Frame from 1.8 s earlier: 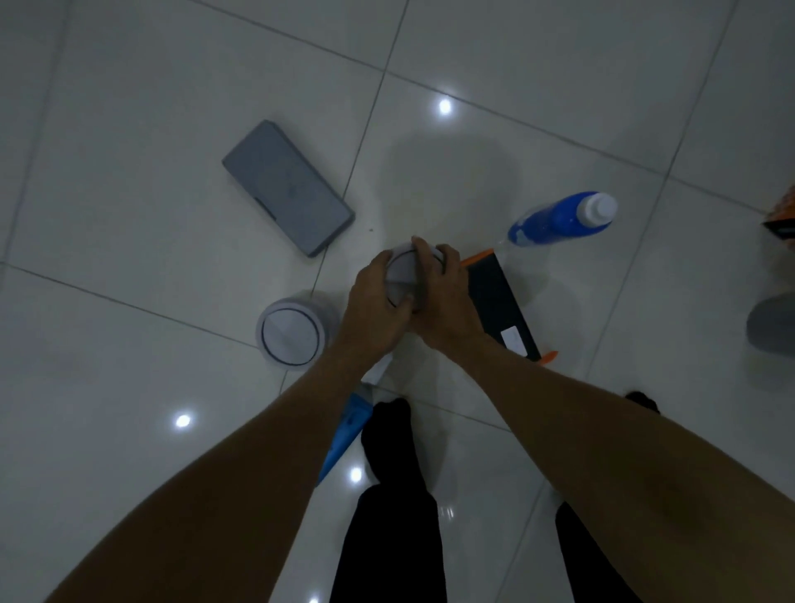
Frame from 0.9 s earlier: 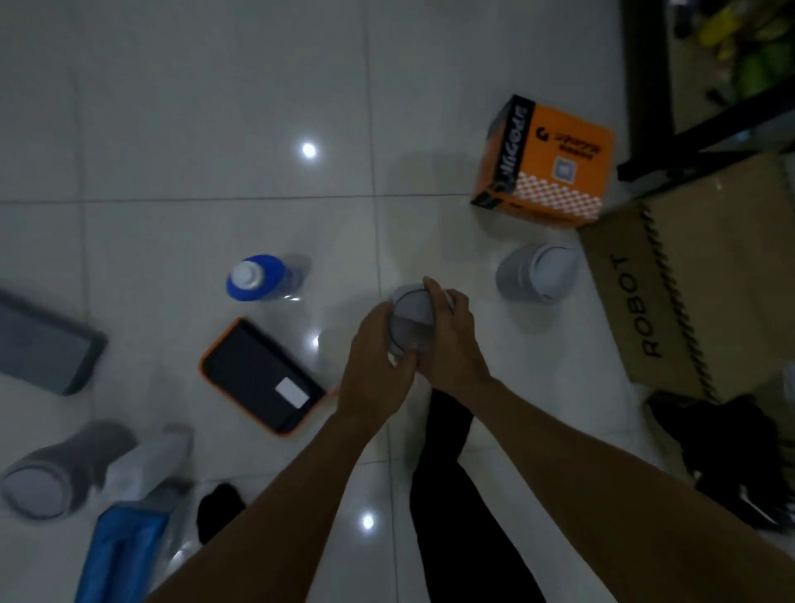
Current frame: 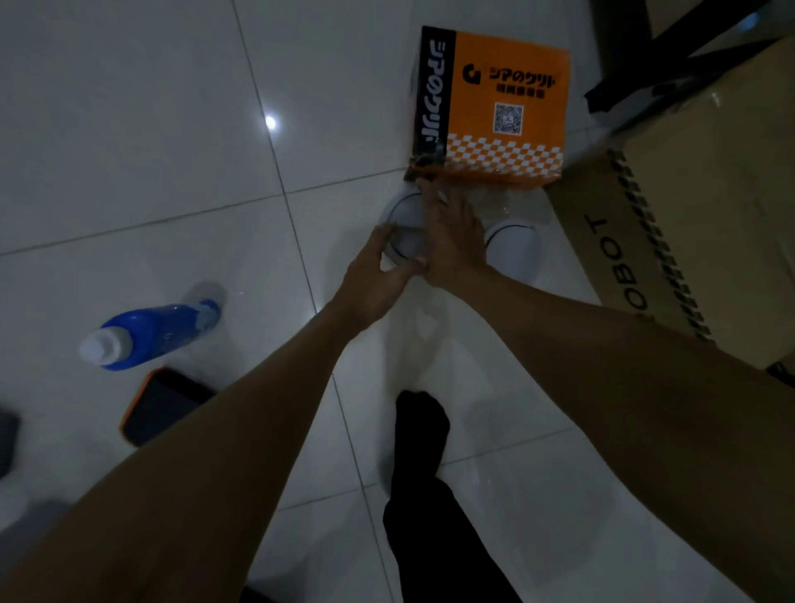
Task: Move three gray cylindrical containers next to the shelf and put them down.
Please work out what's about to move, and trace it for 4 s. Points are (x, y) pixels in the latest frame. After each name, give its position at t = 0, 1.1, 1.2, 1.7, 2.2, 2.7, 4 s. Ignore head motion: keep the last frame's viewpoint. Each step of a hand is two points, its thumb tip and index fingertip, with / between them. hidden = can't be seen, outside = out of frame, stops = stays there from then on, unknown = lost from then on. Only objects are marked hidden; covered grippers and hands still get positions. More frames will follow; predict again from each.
gray cylindrical container: outside outside outside outside outside outside (268, 427)
left hand: (426, 255)/(396, 219) outside outside outside outside outside (192, 502)/(192, 432)
right hand: (411, 258)/(425, 178) outside outside outside outside outside (221, 543)/(236, 392)

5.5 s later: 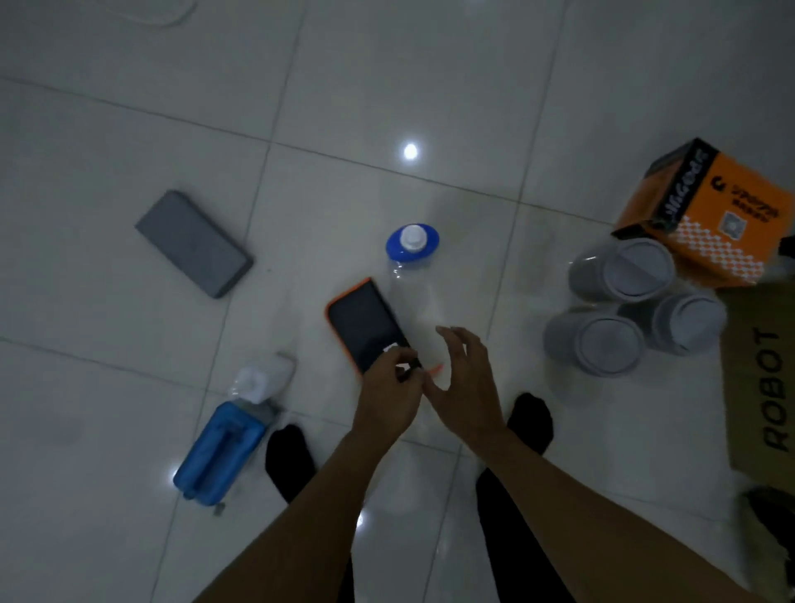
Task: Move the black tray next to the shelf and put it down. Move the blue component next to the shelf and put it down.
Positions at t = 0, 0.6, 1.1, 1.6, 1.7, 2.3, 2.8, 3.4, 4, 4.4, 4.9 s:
black tray with orange trim: (370, 327) (376, 325) (389, 332) (541, 390) (579, 404) (683, 462) (643, 399) stops
left hand: (419, 372)/(422, 360) (357, 322)/(345, 296) (369, 322)/(357, 288) (528, 375)/(522, 331) (568, 388)/(565, 344) (695, 453)/(686, 414) (650, 403)/(634, 368) (629, 425)/(640, 415) (340, 422)/(342, 410) (198, 486)/(184, 475) (194, 470)/(176, 463)
right hand: (419, 369)/(440, 327) (354, 385)/(384, 323) (368, 398)/(403, 326) (527, 461)/(580, 379) (567, 479)/(620, 395) (678, 532)/(734, 462) (658, 460)/(680, 390) (618, 433)/(636, 400) (376, 438)/(376, 415) (237, 469)/(238, 430) (255, 448)/(210, 415)

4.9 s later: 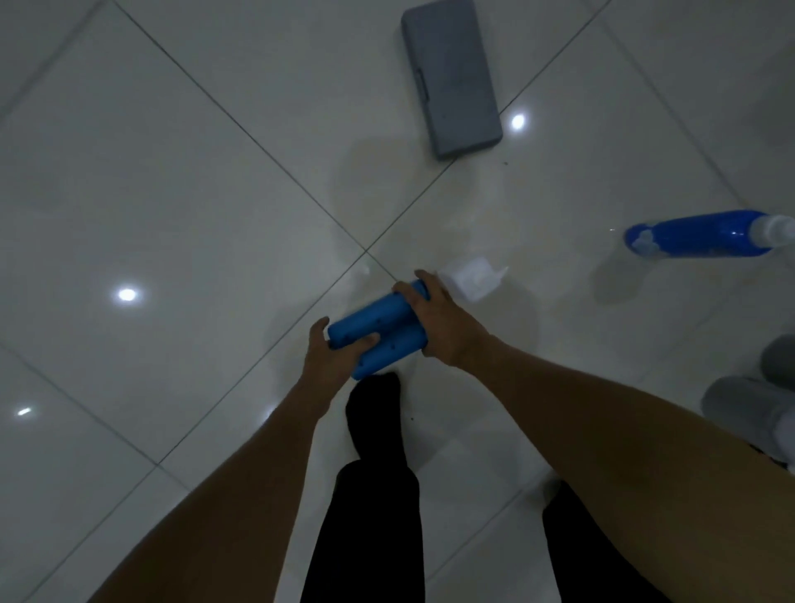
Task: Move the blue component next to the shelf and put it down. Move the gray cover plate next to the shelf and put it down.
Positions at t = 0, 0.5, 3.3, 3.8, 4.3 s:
blue plastic component: (381, 329) (394, 356) hidden outside outside
left hand: (376, 338)/(336, 317) (387, 371)/(358, 336) outside outside outside
right hand: (429, 347)/(398, 287) (439, 383)/(427, 317) unknown

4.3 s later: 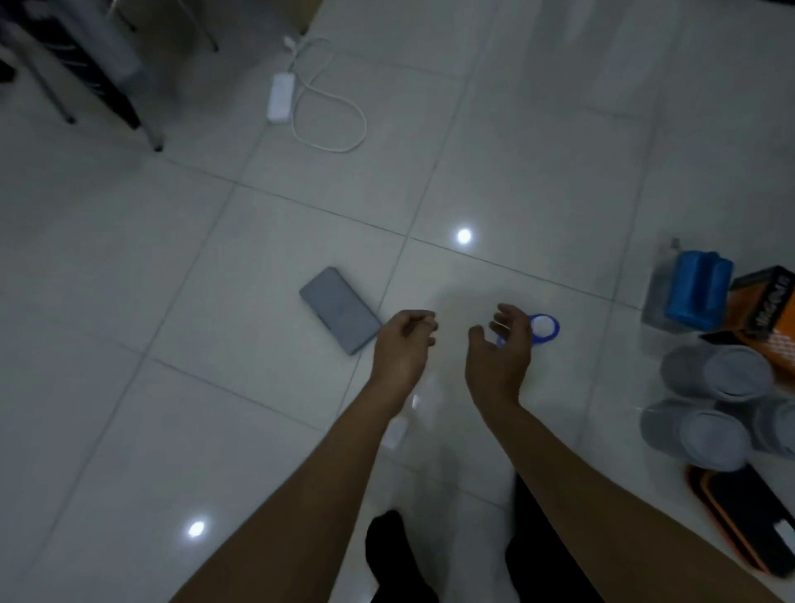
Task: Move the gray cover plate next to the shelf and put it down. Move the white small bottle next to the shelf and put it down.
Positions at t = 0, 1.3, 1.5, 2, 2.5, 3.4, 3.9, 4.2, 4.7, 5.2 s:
gray rectangular cover plate: (340, 310) (348, 322) (361, 337) (488, 415) (737, 554) (765, 515) (762, 525) stops
left hand: (429, 318)/(436, 315) (340, 339)/(321, 336) (345, 339)/(335, 336) (464, 379)/(451, 360) (728, 521)/(715, 495) (771, 527)/(780, 496) (706, 530)/(709, 509) (607, 497)/(608, 474) (416, 443)/(409, 418) (386, 436)/(388, 429)
right hand: (477, 325)/(497, 306) (354, 371)/(371, 325) (368, 393)/(385, 341) (481, 505)/(533, 439) outside (736, 535)/outside (704, 541)/(736, 520) (602, 496)/(620, 466) (414, 469)/(428, 417) (385, 442)/(389, 417)

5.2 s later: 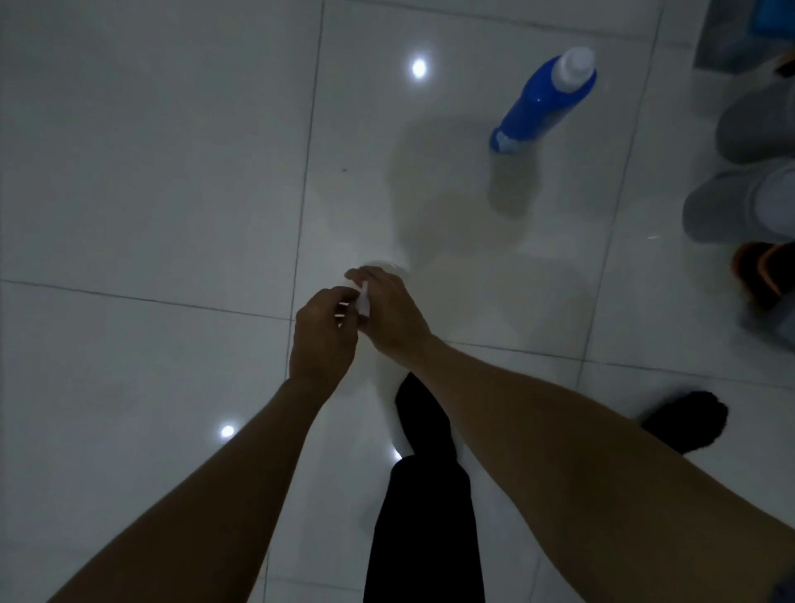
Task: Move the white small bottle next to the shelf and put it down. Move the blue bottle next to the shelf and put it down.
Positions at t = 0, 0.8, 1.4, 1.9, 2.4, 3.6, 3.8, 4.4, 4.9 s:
small white bottle: (363, 300) (654, 363) outside outside outside stops
blue bottle with white cap: (544, 99) (544, 99) (544, 99) (544, 99) (544, 99) (544, 99) (544, 99) (557, 129) (754, 255)
left hand: (354, 302)/(356, 292) (724, 387)/(710, 355) outside outside outside outside (616, 12)/(588, 0) (617, 55)/(603, 66) outside
right hand: (357, 311)/(355, 277) (685, 378)/(718, 343) outside outside outside (711, 81)/(768, 25) (571, 88)/(650, 22) (550, 108)/(606, 71) outside

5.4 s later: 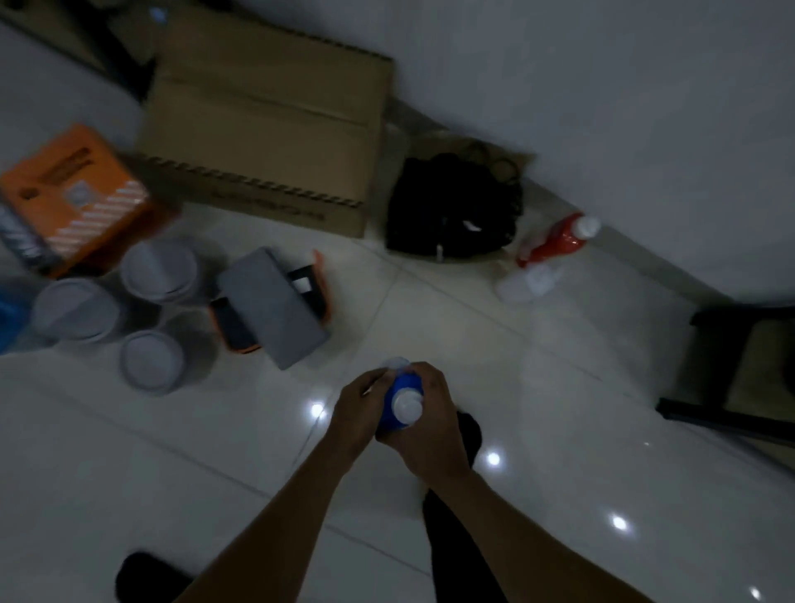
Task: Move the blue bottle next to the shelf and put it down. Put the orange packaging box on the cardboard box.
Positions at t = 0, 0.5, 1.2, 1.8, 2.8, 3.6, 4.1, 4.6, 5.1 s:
blue bottle with white cap: (401, 399) (502, 342) (508, 332) stops
brown cardboard box marked ROBOT: (267, 122) (267, 122) (267, 122) (267, 122) (267, 122) (290, 139) (276, 114) (277, 117) (279, 108)
left hand: (391, 373)/(401, 372) (525, 305)/(524, 309) (500, 308)/(500, 303) (174, 300)/(192, 297) (188, 195)/(198, 188) (193, 173)/(208, 136) (164, 129)/(177, 106) (172, 134)/(182, 109) (177, 119)/(186, 93)
right hand: (373, 424)/(403, 370) (502, 340)/(533, 309) (497, 347)/(551, 319) (206, 336)/(257, 293) (196, 194)/(220, 173) (219, 178)/(247, 145) (218, 170)/(236, 133) (223, 173)/(247, 144) (227, 171)/(247, 128)

